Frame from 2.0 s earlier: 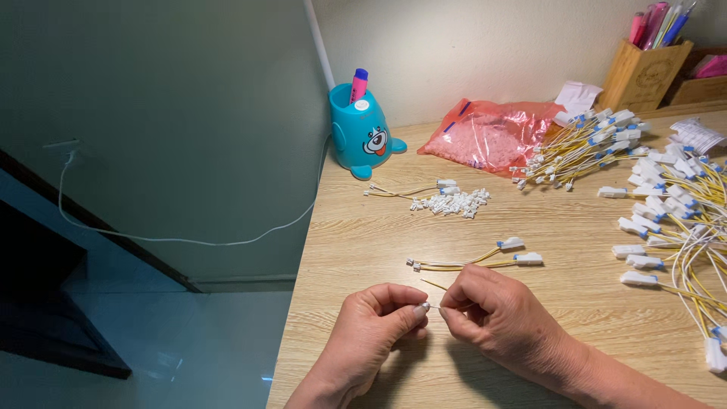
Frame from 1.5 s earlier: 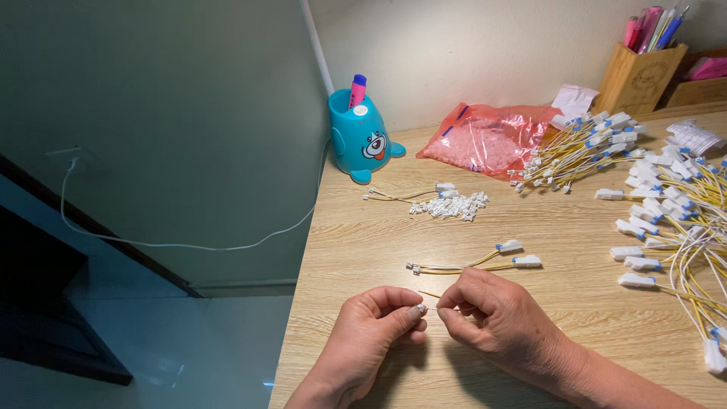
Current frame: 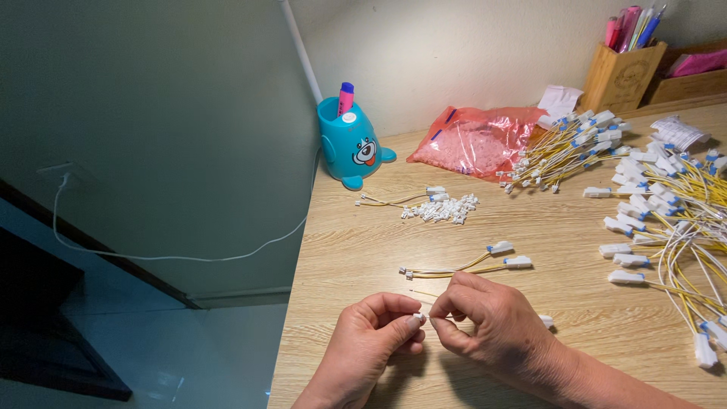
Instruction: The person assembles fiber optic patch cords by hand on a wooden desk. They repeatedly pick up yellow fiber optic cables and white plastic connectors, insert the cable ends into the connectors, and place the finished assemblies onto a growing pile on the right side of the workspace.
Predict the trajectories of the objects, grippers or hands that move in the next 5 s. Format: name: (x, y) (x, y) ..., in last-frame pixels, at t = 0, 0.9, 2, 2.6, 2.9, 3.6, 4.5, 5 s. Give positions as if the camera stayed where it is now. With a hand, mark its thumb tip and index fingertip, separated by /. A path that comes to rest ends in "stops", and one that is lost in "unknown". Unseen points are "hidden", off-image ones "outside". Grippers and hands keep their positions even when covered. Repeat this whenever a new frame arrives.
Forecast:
yellow and white cable with white-blue plug: (452, 311) (455, 316) (464, 307) (466, 309) stops
left hand: (422, 318)/(420, 312) (426, 316)/(423, 318) (417, 310)/(414, 308) (417, 311)/(416, 311) (416, 312)/(416, 311) (421, 316)/(414, 312) (422, 318)/(407, 311) (422, 323)/(400, 313)

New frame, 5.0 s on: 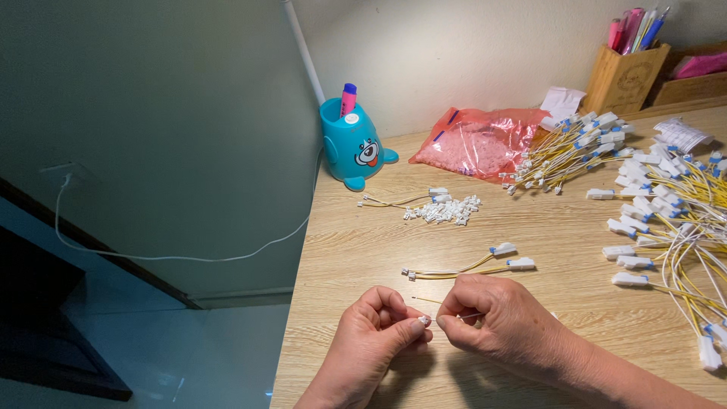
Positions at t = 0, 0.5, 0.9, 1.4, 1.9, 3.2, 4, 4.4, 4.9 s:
small white plastic connector: (425, 320) (428, 330) (430, 334) (423, 328) (417, 317) (425, 316) (426, 317) stops
left hand: (424, 323)/(403, 313) (428, 331)/(401, 322) (431, 335)/(402, 323) (423, 328)/(409, 303) (417, 323)/(407, 296) (423, 318)/(410, 301) (423, 318)/(411, 300) (423, 320)/(413, 302) (425, 324)/(415, 305)
right hand: (446, 321)/(454, 328) (445, 328)/(452, 333) (443, 330)/(452, 336) (444, 335)/(443, 309) (445, 318)/(443, 322) (441, 316)/(451, 320) (443, 313)/(457, 316) (444, 315)/(454, 318) (445, 319)/(453, 321)

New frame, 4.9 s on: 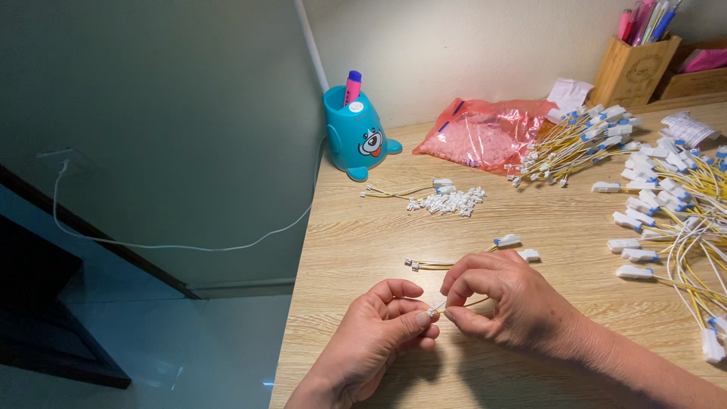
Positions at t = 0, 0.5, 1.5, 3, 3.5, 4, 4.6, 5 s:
yellow and white cable with white-blue plug: (477, 300) (472, 301) (465, 311) (450, 292) (463, 280) stops
small white plastic connector: (432, 312) (433, 314) (435, 322) (397, 301) (404, 297) stops
left hand: (430, 314)/(419, 295) (431, 317)/(421, 298) (435, 324)/(423, 301) (396, 303)/(392, 288) (403, 297)/(407, 292) stops
right hand: (449, 310)/(458, 311) (447, 310)/(451, 313) (442, 319)/(449, 323) (491, 299)/(487, 288) (516, 265)/(495, 263) (525, 271)/(514, 259) (527, 264)/(514, 263) (528, 264)/(516, 263)

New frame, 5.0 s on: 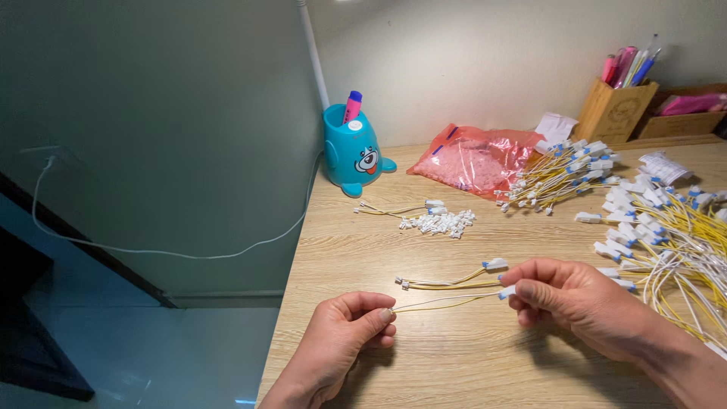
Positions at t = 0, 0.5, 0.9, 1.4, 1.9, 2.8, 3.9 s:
yellow and white cable with white-blue plug: (452, 301) (452, 299) (454, 301) (452, 303) (457, 301) (455, 299) (458, 287)
small white plastic connector: (392, 311) (394, 311) (393, 309) (389, 308) (398, 307) (400, 291) (397, 290)
left hand: (392, 313)/(395, 305) (394, 313)/(397, 306) (393, 311)/(394, 303) (389, 309)/(379, 302) (399, 307)/(387, 302) (398, 297)/(402, 291) (396, 294)/(397, 284)
right hand: (516, 288)/(505, 286) (512, 282)/(509, 296) (515, 294)/(504, 291) (517, 307)/(505, 290) (518, 301)/(511, 293) (510, 300)/(505, 291) (524, 290)/(515, 275)

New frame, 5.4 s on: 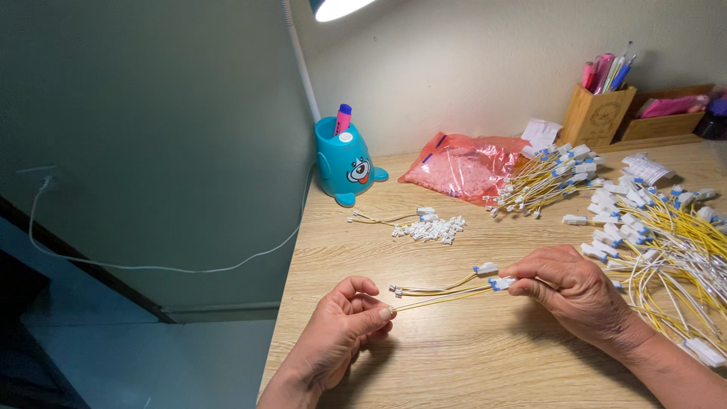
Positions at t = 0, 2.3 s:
yellow and white cable with white-blue plug: (448, 298) (484, 286)
left hand: (392, 312)/(375, 295) (480, 307)/(480, 279)
right hand: (512, 290)/(504, 279) outside

